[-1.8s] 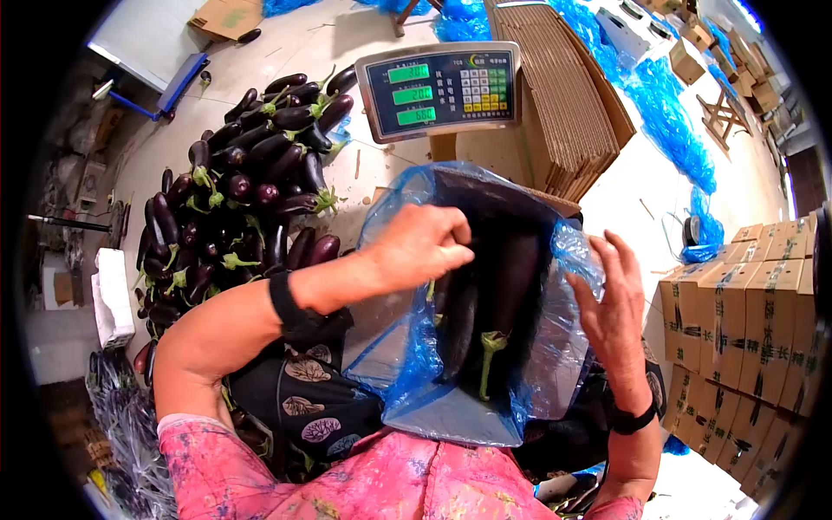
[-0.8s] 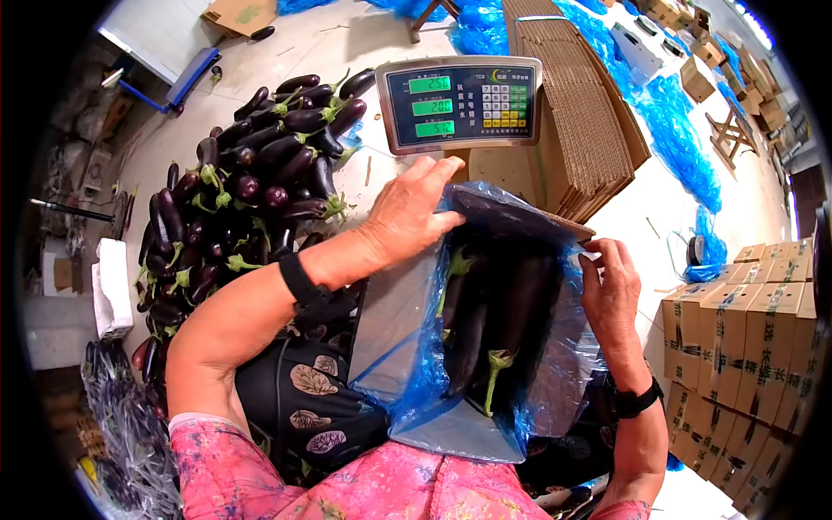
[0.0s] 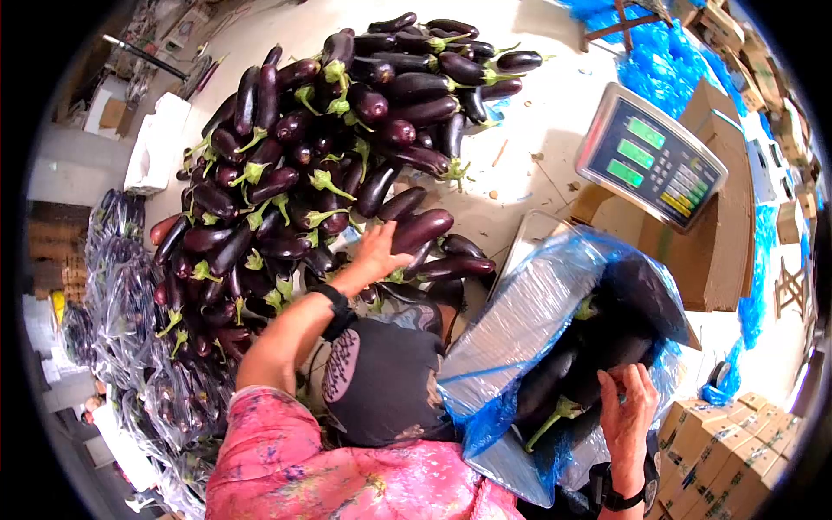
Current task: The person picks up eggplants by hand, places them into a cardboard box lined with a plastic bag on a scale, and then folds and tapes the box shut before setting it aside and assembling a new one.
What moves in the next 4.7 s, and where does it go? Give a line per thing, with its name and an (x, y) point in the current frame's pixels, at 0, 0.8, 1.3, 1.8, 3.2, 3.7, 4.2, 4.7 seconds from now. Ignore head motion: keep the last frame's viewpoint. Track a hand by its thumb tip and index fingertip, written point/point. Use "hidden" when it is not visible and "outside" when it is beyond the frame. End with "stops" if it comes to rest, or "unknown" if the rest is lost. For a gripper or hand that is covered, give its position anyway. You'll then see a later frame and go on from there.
curved dark eggplant: (463, 247) (463, 247) (463, 247) (463, 247) (482, 258) (452, 166) (530, 214) (607, 350)
long purple eggplant: (455, 268) (456, 267) (413, 183) (402, 209) (385, 196) stops
plump purple eggplant: (420, 230) (388, 205) hidden hidden hidden hidden hidden hidden
left hand: (408, 259)/(393, 223) (455, 273)/(464, 249) (414, 179)/(415, 158) (391, 194)/(411, 173) (469, 265)/(482, 240) (451, 167)/(457, 174) (532, 204)/(537, 191) (614, 362)/(611, 307)
right hand: (607, 374)/(615, 381) (583, 355)/(586, 351) (580, 349)/(583, 346) (579, 354)/(583, 351) (569, 358)/(574, 353) (566, 357)/(569, 352) (601, 381)/(608, 374) (596, 400)/(607, 381)

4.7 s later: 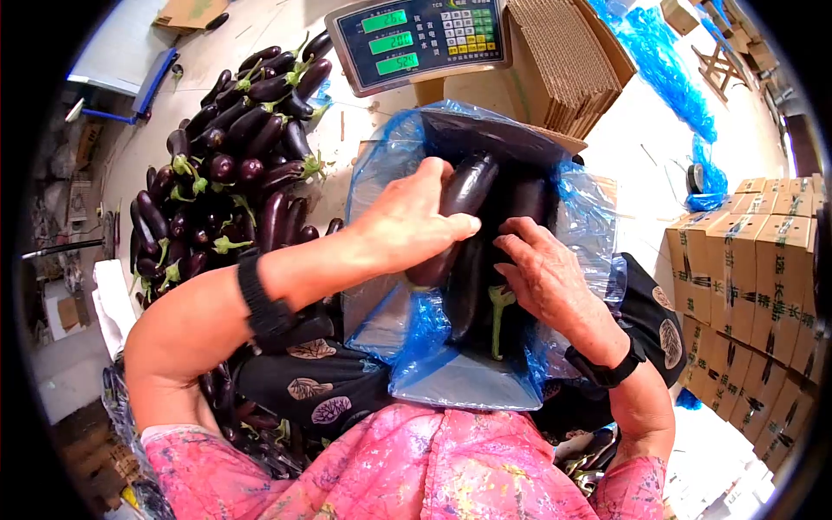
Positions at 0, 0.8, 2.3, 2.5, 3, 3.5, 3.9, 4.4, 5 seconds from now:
curved dark eggplant: (455, 214) (468, 222) (456, 226) (452, 227) (459, 228) (452, 236) (459, 251) (461, 255) (455, 257)
left hand: (471, 221)/(442, 176) (482, 235)/(444, 166) (456, 215)/(442, 193) (465, 229)/(456, 179) (468, 228)/(459, 175) (462, 231)/(460, 176) (464, 247)/(462, 187) (468, 256)/(457, 200) (464, 256)/(459, 215)
right hand: (506, 270)/(503, 245) (503, 281)/(497, 257) (517, 267)/(508, 236) (513, 269)/(505, 234) (521, 271)/(512, 235) (511, 281)/(508, 232) (518, 271)/(511, 232) (503, 301)/(505, 247) (488, 303)/(490, 269)

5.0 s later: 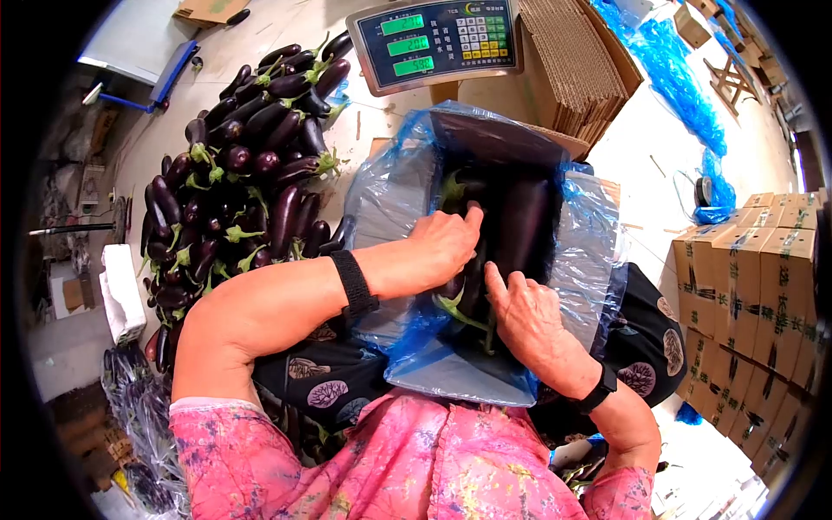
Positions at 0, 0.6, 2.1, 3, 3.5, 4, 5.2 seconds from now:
blue plastic liner bag: (480, 259) (480, 259) (474, 281) (490, 282) (494, 291) (487, 303) (519, 303)
left hand: (470, 253)/(466, 213) (463, 251)/(461, 220) (409, 190)/(411, 153) (408, 344)/(411, 312) (416, 385)/(418, 323) (472, 207)/(485, 203) (545, 291)/(613, 297)
right hand: (491, 300)/(494, 267) (471, 320)/(480, 312) (544, 317)/(552, 299) (542, 360)/(558, 351) (534, 404)/(542, 395) (602, 294)/(575, 267) (498, 446)/(478, 431)

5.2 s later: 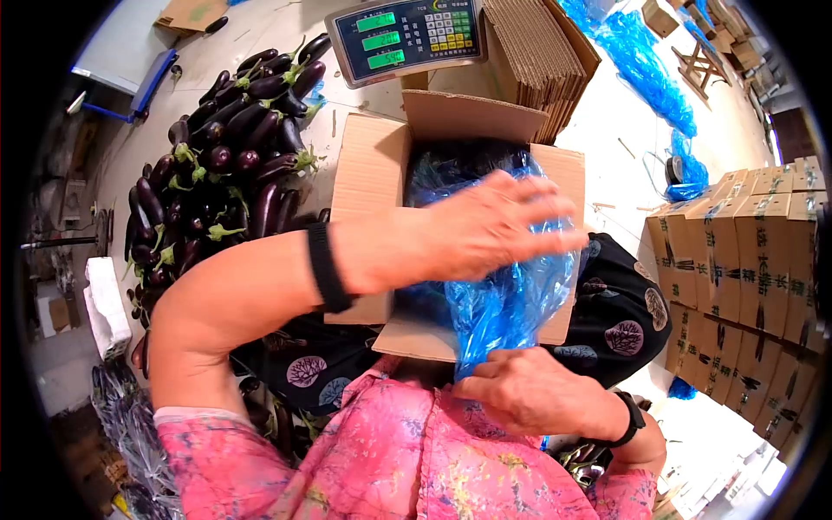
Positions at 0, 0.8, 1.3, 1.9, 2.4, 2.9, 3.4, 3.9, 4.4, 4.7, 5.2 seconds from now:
blue plastic liner bag: (494, 266) (433, 260) (462, 252) (408, 232) (408, 232) (446, 219) (435, 214) (440, 211) (453, 225) (453, 229) (452, 235)
curved dark eggplant: (425, 230) (425, 230) (425, 230) (413, 215) (207, 146) (278, 281) (268, 286) (271, 293) hidden hidden hidden
short dark eggplant: hidden hidden hidden hidden (296, 236) (296, 236) (296, 236) (296, 236) (303, 236) (289, 230) (220, 150)
left hand: (516, 243)/(582, 240) (293, 240)/(300, 238) (315, 255)/(321, 251) (307, 190)/(325, 152) (214, 191)/(214, 153) (281, 303)/(269, 291) (275, 299)/(252, 286) (315, 256)/(307, 233) (314, 235)/(305, 225) (298, 227)/(294, 219) (152, 147)/(192, 102)
right hand: (488, 406)/(466, 391) (462, 273)/(455, 250) (449, 159)/(448, 156) (458, 227)/(442, 187) (419, 192)/(405, 151) (426, 309)/(427, 302) (414, 323)/(412, 319) (410, 323)/(409, 318) (409, 318)/(411, 315) (419, 312)/(417, 295) (346, 227)/(349, 169)

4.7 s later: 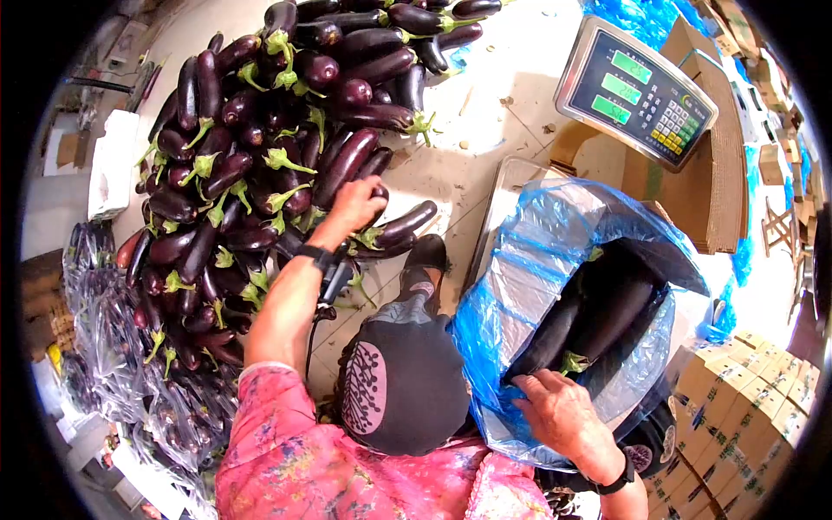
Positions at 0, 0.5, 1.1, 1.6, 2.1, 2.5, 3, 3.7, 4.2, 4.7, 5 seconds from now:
blue plastic liner bag: (572, 322) (565, 324) (565, 324) (565, 324) (565, 324) (565, 324) (565, 324) (548, 337) (550, 341) (559, 346) (571, 356)
short dark eggplant: (368, 196) (417, 113) (615, 352) (618, 375) (597, 323) (560, 308) (554, 318) (554, 318) (554, 318) hidden hidden
left hand: (382, 201)/(380, 187) (286, 23)/outside (641, 354)/(640, 293) (585, 370)/(632, 338) (593, 302)/(620, 274) (590, 283)/(608, 253) (639, 229)/(660, 164) (524, 430)/(527, 415) (460, 383)/(483, 361) (482, 444)/(511, 399) (645, 390)/(643, 361)
right hand: (519, 402)/(523, 384) (581, 384)/(607, 306) (584, 392)/(625, 332) (637, 386)/(626, 364) (575, 363)/(608, 324) (533, 348)/(563, 318) (663, 340)/(708, 316) (589, 399)/(586, 396) (565, 475)/(570, 461) (575, 459)/(576, 441) (662, 411)/(664, 398)

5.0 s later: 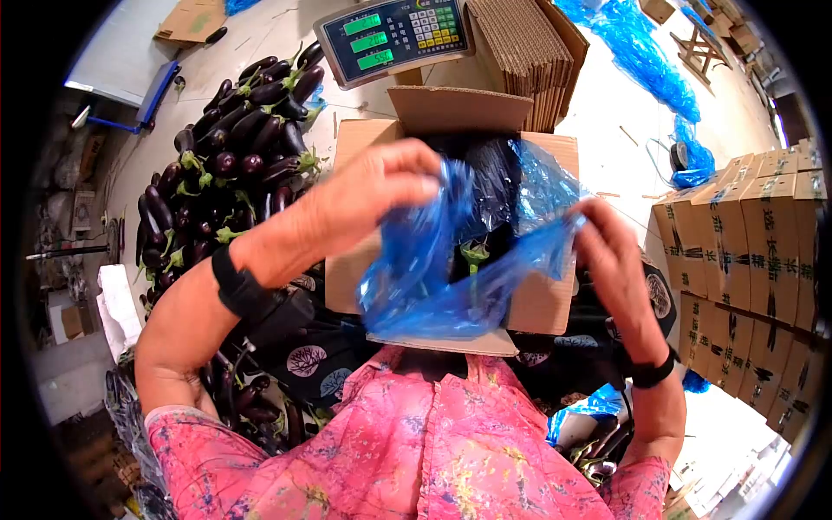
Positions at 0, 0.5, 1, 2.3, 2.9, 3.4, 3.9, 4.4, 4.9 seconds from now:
blue plastic liner bag: (462, 247) (495, 235) (493, 226) (464, 209) (454, 217) (447, 222) (449, 229) (457, 221) (446, 240)
left hand: (441, 200)/(447, 185) (481, 275)/(505, 170) (496, 228)/(502, 194) (436, 184)/(440, 176) (470, 235)/(483, 224) (447, 183)/(451, 187) (424, 166)/(440, 127) (431, 85)/(438, 81) (432, 173)/(442, 153)
right hand: (573, 233)/(564, 219) (516, 236)/(508, 228) (550, 219)/(564, 185) (503, 198)/(496, 198) (474, 173)/(465, 162) (456, 169)/(456, 144) (455, 226)/(456, 219) (456, 189)/(460, 184) (446, 255)/(447, 215)

